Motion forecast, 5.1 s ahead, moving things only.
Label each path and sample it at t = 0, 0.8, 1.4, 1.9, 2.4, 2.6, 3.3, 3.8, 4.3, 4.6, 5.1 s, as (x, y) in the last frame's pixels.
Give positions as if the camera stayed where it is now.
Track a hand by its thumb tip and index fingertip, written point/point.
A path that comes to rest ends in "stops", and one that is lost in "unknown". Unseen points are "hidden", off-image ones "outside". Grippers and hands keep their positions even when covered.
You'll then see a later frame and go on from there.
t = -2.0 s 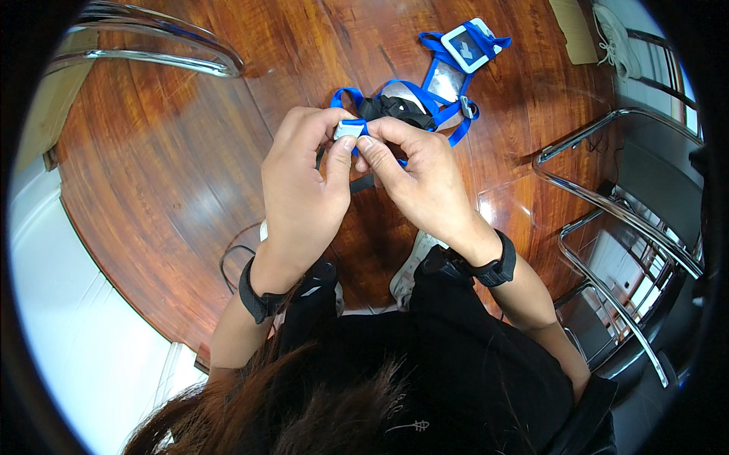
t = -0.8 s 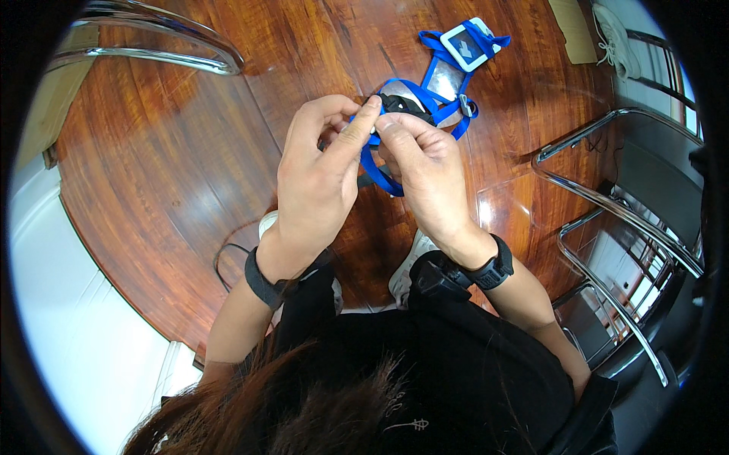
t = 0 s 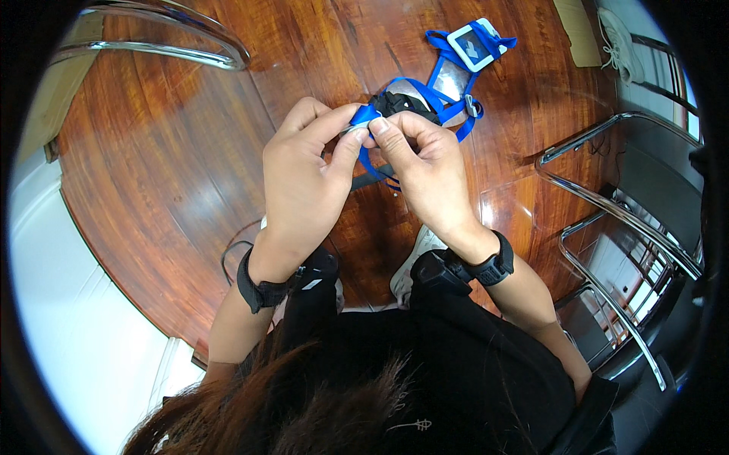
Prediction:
blue lanyard with white clip: (364, 118) (379, 119) (369, 118) (381, 116) (365, 117) (367, 116) (375, 118) (359, 125) (365, 116) (375, 158) (359, 116)
left hand: (357, 135)/(361, 109) (365, 137)/(367, 108) (357, 133)/(361, 109) (357, 138)/(374, 100) (352, 134)/(357, 127) (352, 130)/(351, 117) (349, 134)/(356, 116) (343, 132)/(353, 122) (353, 129)/(353, 116) (359, 136)/(364, 120) (350, 132)/(362, 120)
right hand: (374, 123)/(366, 138) (382, 118)/(376, 137) (374, 123)/(369, 141) (374, 120)/(370, 143) (370, 130)/(365, 138) (371, 130)/(368, 141) (368, 122)/(372, 145) (366, 131)/(359, 144) (364, 126)/(351, 150) (371, 120)/(362, 144) (365, 122)/(354, 148)

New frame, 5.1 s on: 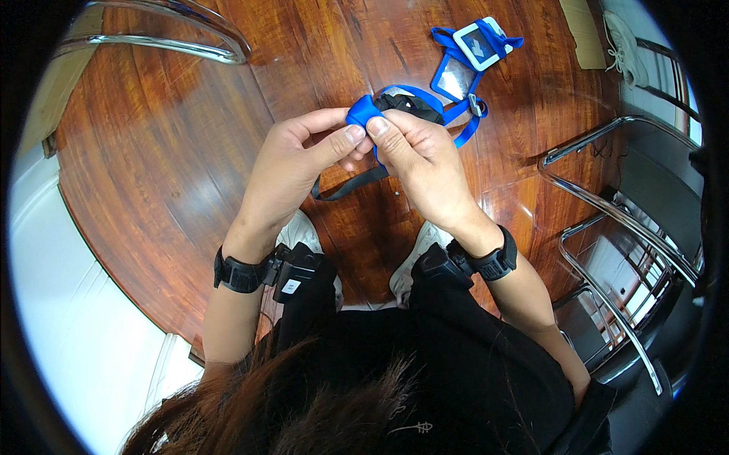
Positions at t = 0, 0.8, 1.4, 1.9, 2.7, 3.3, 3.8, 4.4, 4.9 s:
blue lanyard with white clip: (363, 113) (365, 126) (375, 131) (359, 125) (381, 120) (351, 132) (332, 113) (331, 99) (336, 91)
left hand: (354, 129)/(367, 118) (353, 137)/(366, 106) (363, 136)/(371, 116) (352, 136)/(352, 121) (354, 137)/(364, 113) (347, 143)/(353, 110) (259, 100)/(271, 79) (236, 99)/(247, 89) (240, 102)/(251, 93)
right hand: (370, 120)/(357, 146) (375, 111)/(368, 149) (388, 112)/(372, 154) (364, 132)/(364, 149) (367, 131)/(365, 141) (355, 150)/(353, 158) (387, 136)/(375, 153) (436, 106)/(429, 100) (449, 100)/(433, 88)

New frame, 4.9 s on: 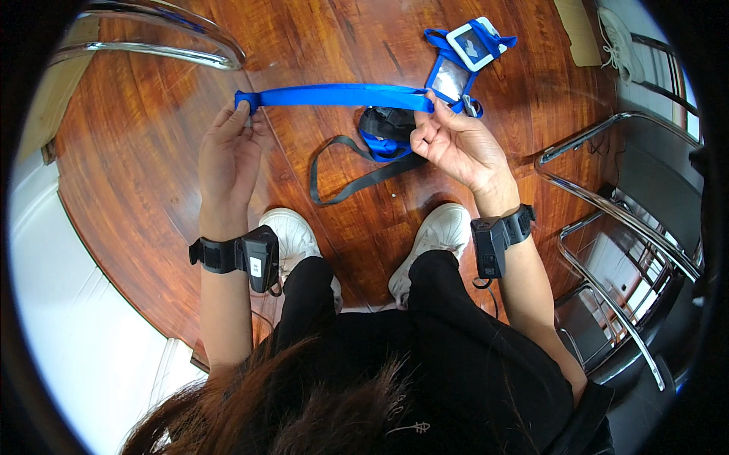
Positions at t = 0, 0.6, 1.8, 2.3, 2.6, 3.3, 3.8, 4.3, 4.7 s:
blue lanyard with white clip: (330, 96) (327, 98) (324, 120) (333, 121) (341, 120) (364, 122) (366, 124) (348, 134) (336, 120)
left hand: (235, 108)/(246, 99) (239, 104)/(249, 96) (294, 117)/(306, 90) (331, 131)/(321, 101) (339, 129)/(331, 103) (348, 135)/(353, 108) (353, 135)/(358, 110) (353, 142)/(357, 116) (335, 121)/(345, 109)
right hand: (442, 101)/(427, 90) (453, 94)/(429, 83) (357, 139)/(352, 124) (346, 141)/(345, 149) (357, 135)/(351, 145) (361, 141)/(359, 144) (364, 135)/(358, 140) (364, 134)/(360, 146) (359, 138)/(353, 143)

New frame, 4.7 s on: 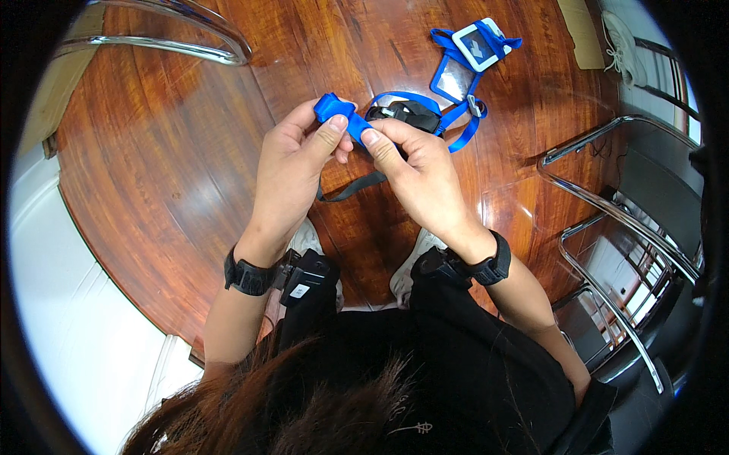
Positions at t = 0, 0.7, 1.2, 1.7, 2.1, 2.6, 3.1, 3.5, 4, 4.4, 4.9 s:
blue lanyard with white clip: (343, 116) (362, 119) (385, 119) (367, 127) (365, 124) (366, 120) (372, 120) (362, 129) (368, 121) (373, 117) (382, 120)
left hand: (342, 117)/(352, 106) (350, 131)/(351, 107) (356, 134)/(374, 94) (355, 141)/(368, 145) (353, 139)/(357, 141) (344, 128)/(355, 91) (340, 136)/(361, 94) (344, 132)/(357, 126) (355, 131)/(356, 114) (355, 131)/(362, 107) (356, 133)/(362, 123)
right hand: (365, 135)/(359, 139) (365, 131)/(360, 134) (368, 120)/(363, 144) (365, 138)/(356, 153) (368, 135)/(362, 150) (363, 129)/(353, 146) (356, 130)/(356, 149) (357, 144)/(349, 159) (367, 137)/(359, 158) (364, 130)/(355, 154) (373, 122)/(358, 150)

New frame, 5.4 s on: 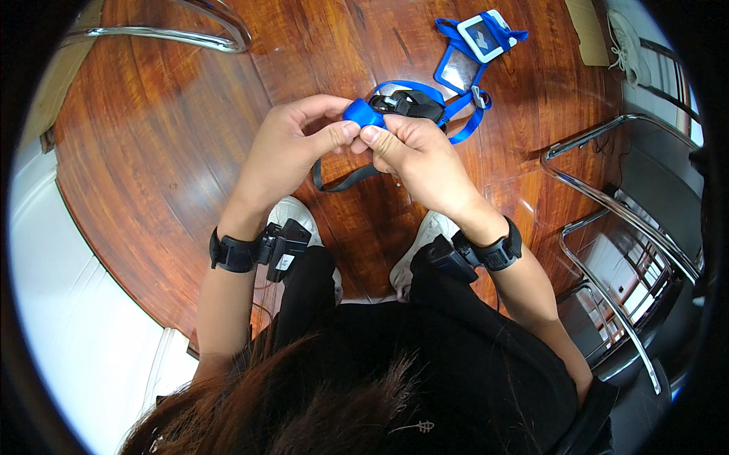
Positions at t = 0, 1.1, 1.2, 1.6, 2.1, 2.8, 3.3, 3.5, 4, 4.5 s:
blue lanyard with white clip: (363, 115) (384, 112) (386, 113) (375, 119) (354, 119) (362, 128) (363, 137) (368, 138) (384, 146) (381, 133)
left hand: (356, 125)/(360, 110) (362, 127)/(370, 107) (362, 127)/(369, 111) (353, 126)/(362, 109) (374, 120)/(372, 116) (362, 144)/(367, 106) (356, 162)/(351, 124) (356, 160)/(355, 119) (371, 161)/(373, 111) (384, 160)/(364, 101)
right hand: (362, 130)/(356, 151) (383, 120)/(367, 140) (383, 122)/(368, 137) (369, 134)/(368, 132) (362, 143)/(373, 138) (366, 147)/(362, 112) (380, 122)/(371, 116) (380, 122)/(374, 115) (379, 119)/(369, 119) (397, 106)/(370, 106)

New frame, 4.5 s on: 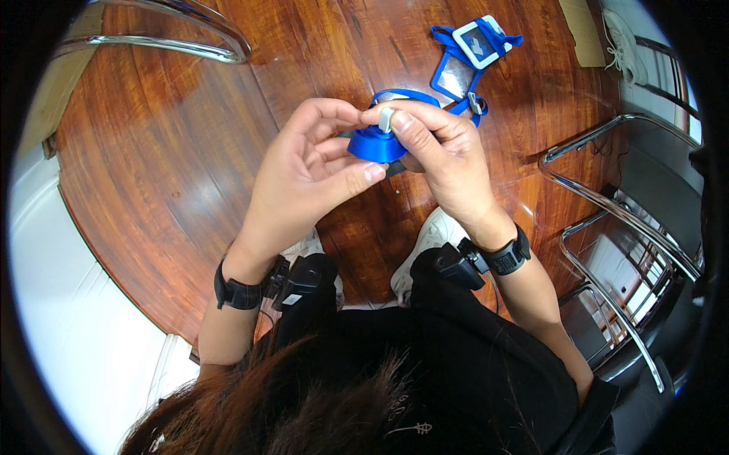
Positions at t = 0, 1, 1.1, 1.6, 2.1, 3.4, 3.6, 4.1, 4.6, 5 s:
blue lanyard with white clip: (377, 143) (361, 141) (361, 143) (358, 147) (367, 145) (377, 138) (388, 130) (383, 125) (380, 137) (372, 139)
left hand: (381, 169)/(360, 112) (366, 148)/(359, 120) (365, 149)/(358, 121) (361, 155)/(368, 137) (365, 155)/(370, 153) (368, 142)/(363, 122) (374, 139)/(369, 120) (370, 129)/(371, 112) (371, 131)/(378, 115) (374, 141)/(385, 116)
right hand: (392, 117)/(366, 117) (365, 126)/(368, 131) (364, 128)/(368, 135) (364, 132)/(369, 140) (363, 136)/(375, 149) (376, 122)/(374, 134) (373, 113)/(375, 125) (377, 106)/(376, 123) (376, 123)/(377, 138) (386, 121)/(383, 139)

